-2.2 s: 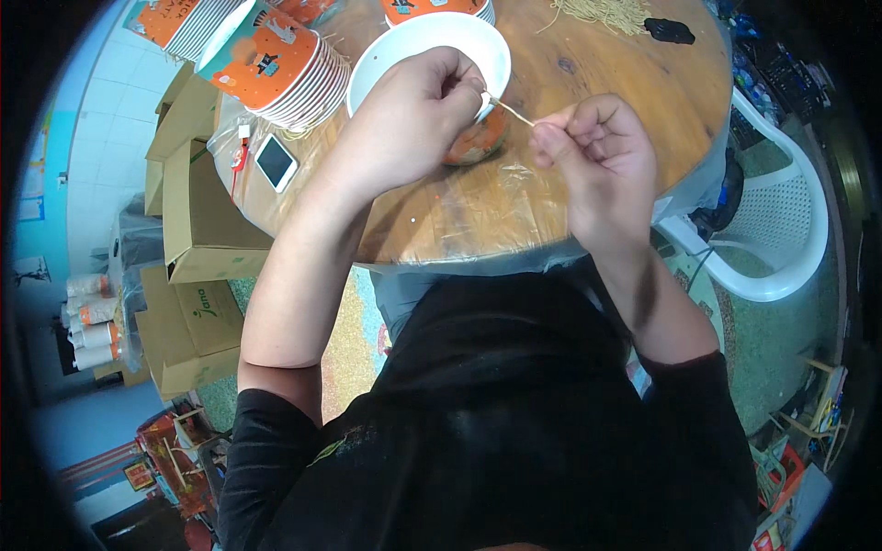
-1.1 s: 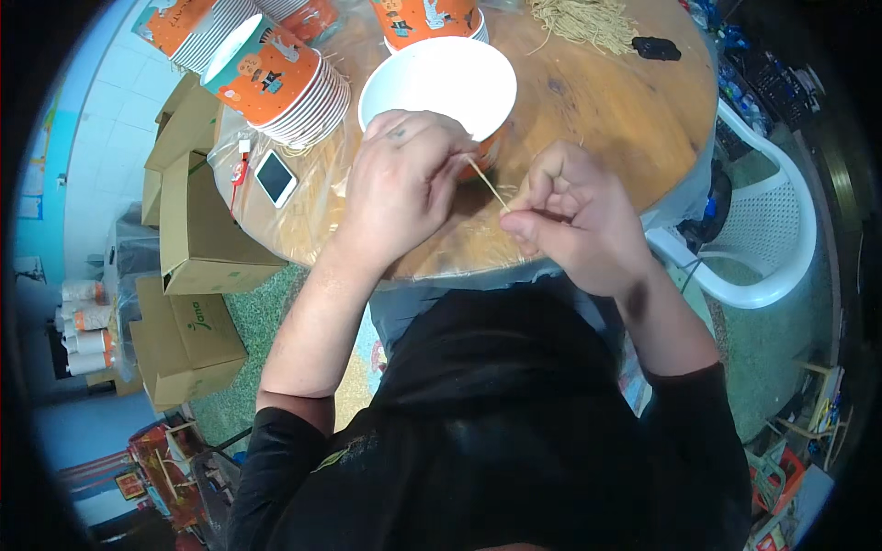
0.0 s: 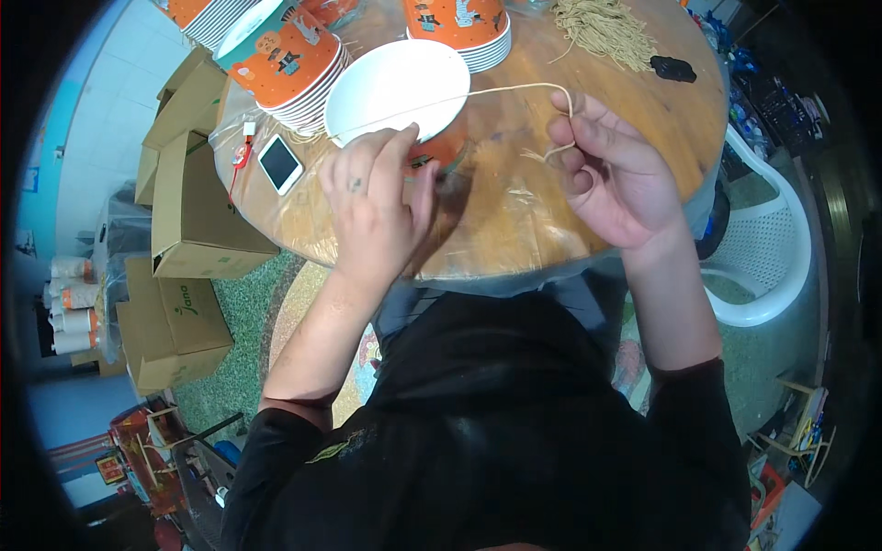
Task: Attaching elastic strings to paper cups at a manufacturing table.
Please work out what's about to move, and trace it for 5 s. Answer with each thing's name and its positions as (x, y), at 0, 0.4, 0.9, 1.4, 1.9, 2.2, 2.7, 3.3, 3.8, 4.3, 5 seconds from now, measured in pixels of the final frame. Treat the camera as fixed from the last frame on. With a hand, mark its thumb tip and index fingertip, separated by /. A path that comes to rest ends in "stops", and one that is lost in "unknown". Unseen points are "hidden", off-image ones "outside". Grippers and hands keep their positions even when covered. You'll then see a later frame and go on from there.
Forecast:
orange paper cup with white interior: (401, 103) (409, 123) (410, 123) (410, 123) (410, 123) (410, 123) (417, 106) (422, 111) (423, 113) stops
tan elastic string: (507, 88) (519, 107) (489, 161) (474, 140) (490, 150) (502, 137) (502, 98) (501, 120) (504, 119) (496, 132) (498, 130)
left hand: (426, 167)/(422, 133) (355, 187)/(367, 169) (510, 231)/(499, 190) (470, 227)/(479, 210) (468, 239)/(463, 228) (470, 222)/(468, 211) (465, 153)/(453, 124) (463, 175)/(485, 148) (467, 180)/(477, 157) (471, 214)/(479, 190) (463, 181)/(467, 167)
right hand: (589, 114)/(551, 94) (604, 125)/(579, 101) (563, 177)/(539, 162) (535, 182)/(556, 127) (483, 236)/(482, 224) (492, 214)/(495, 207) (502, 133)/(498, 137) (493, 170)/(491, 168) (491, 174)/(488, 170) (485, 198)/(479, 193) (482, 187)/(478, 185)

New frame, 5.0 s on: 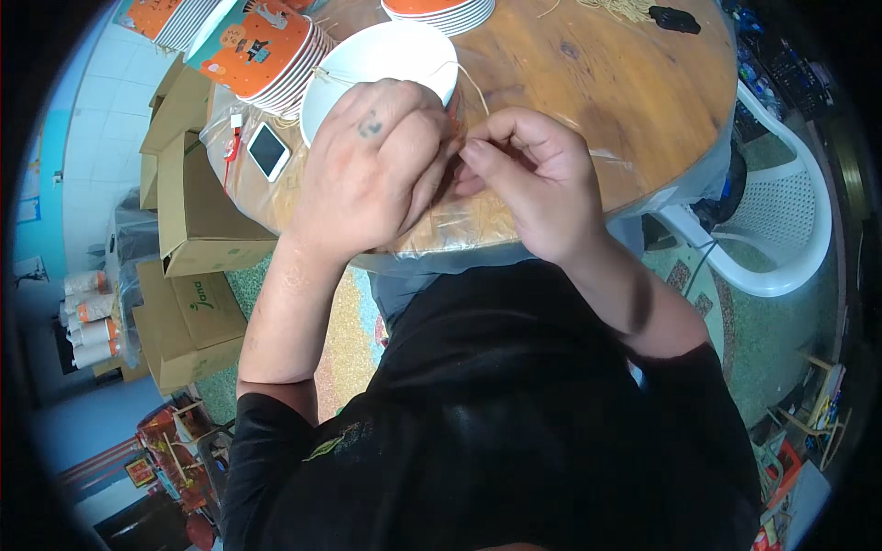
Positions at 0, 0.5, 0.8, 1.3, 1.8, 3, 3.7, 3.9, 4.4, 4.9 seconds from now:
tan elastic string: (474, 85) (482, 73) (480, 74) (481, 73) (481, 73) (478, 73) (453, 45) (434, 89) (451, 106) (448, 103)
left hand: (441, 145)/(441, 129) (423, 106)/(432, 101) (423, 111)/(436, 103) (423, 114)/(437, 101) (423, 113)/(436, 99) (424, 109)/(426, 112) (411, 100)/(408, 91) (402, 94)/(395, 86) (426, 90)/(433, 97) (432, 100)/(426, 97)
right hand: (463, 149)/(459, 148) (461, 129)/(466, 126) (458, 129)/(463, 126) (457, 123)/(462, 124) (451, 123)/(456, 124) (447, 129)/(452, 122) (479, 56)/(485, 47) (468, 74)/(460, 75) (475, 117)/(457, 97) (450, 108)/(467, 81)

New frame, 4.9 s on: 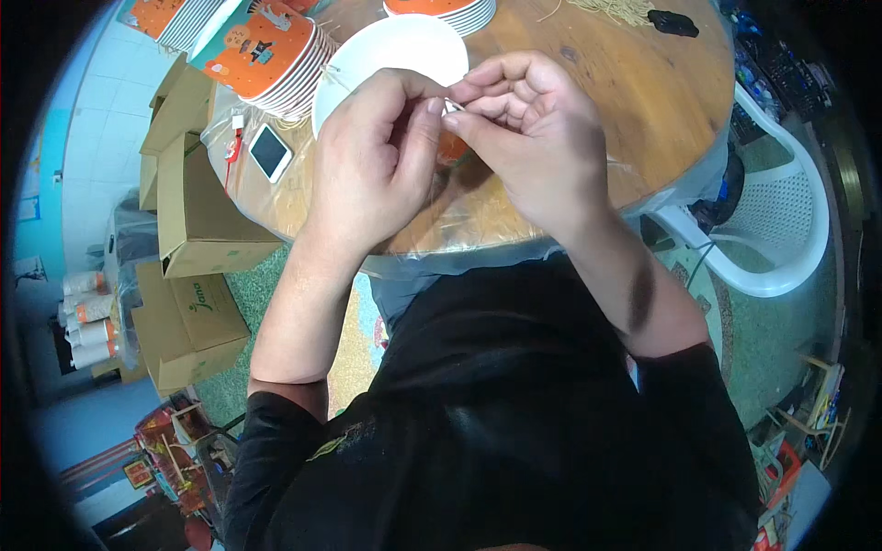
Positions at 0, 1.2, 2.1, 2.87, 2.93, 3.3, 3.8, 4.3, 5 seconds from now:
orange paper cup with white interior: (395, 77) (416, 79) (426, 84) (432, 90) (432, 90) (431, 91) (427, 92) (427, 99) (410, 101)
tan elastic string: (451, 106) (481, 105) (485, 115) (480, 138) (480, 138) (468, 121) (464, 112) (489, 111) (480, 103)
left hand: (435, 103)/(429, 100) (469, 130)/(474, 106) (467, 110)/(467, 113) (463, 107)/(451, 106) (465, 106)/(450, 101) (461, 110)/(454, 103) (449, 96)/(457, 67) (490, 97)/(488, 74) (458, 129)/(480, 85)
right hand: (452, 111)/(469, 85) (490, 106)/(497, 93) (494, 139)/(517, 117) (503, 163)/(511, 158) (502, 166)/(509, 159) (493, 157)/(497, 150) (492, 109)/(495, 89) (491, 119)/(471, 111) (492, 116)/(474, 117)

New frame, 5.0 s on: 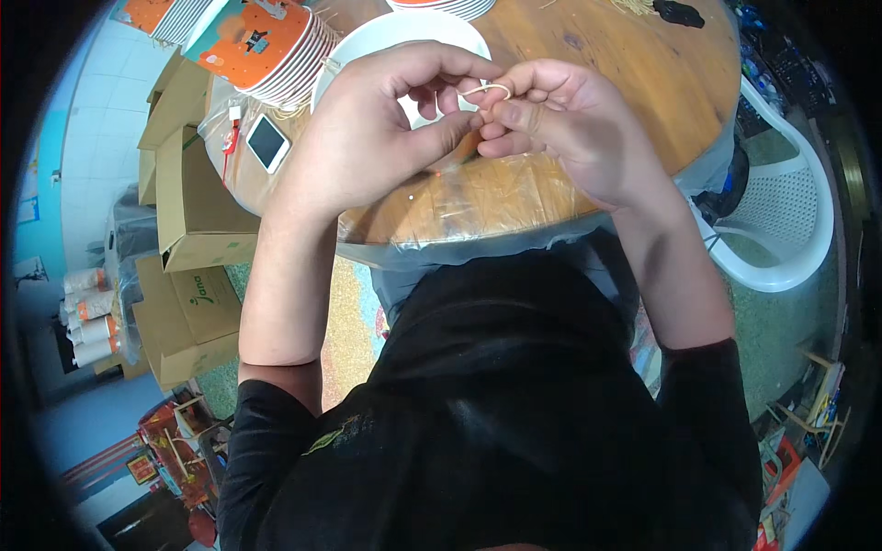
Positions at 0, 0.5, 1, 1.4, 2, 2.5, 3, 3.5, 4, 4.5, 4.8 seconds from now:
orange paper cup with white interior: (408, 87) (407, 87) (404, 87) (404, 98) (407, 87) (402, 81) (428, 84) (435, 89) (432, 101) (425, 103) (425, 104)
tan elastic string: (480, 88) (476, 96) (471, 108) (481, 128) (488, 120) (483, 126) (449, 105) (455, 113) (449, 119) (443, 122) (443, 125)
white smartphone: (267, 143) (267, 143) (267, 143) (267, 143) (267, 143) (267, 143) (266, 134) (260, 116) (257, 112) stops
left hand: (457, 114)/(480, 69) (462, 119)/(466, 94) (475, 119)/(477, 80) (469, 96)/(488, 74) (480, 104)/(485, 102) (459, 106)/(456, 99) (295, 135)/(254, 131) (276, 134)/(258, 109) (266, 120)/(261, 94) (270, 114)/(270, 84) (269, 104)/(263, 87)
right hand: (492, 101)/(474, 103) (498, 115)/(483, 110) (497, 123)/(496, 104) (497, 118)/(509, 116) (493, 117)/(511, 113) (505, 161)/(511, 164) (478, 181)/(554, 75) (457, 190)/(528, 77) (453, 196)/(494, 87) (457, 177)/(485, 94) (454, 188)/(484, 104)

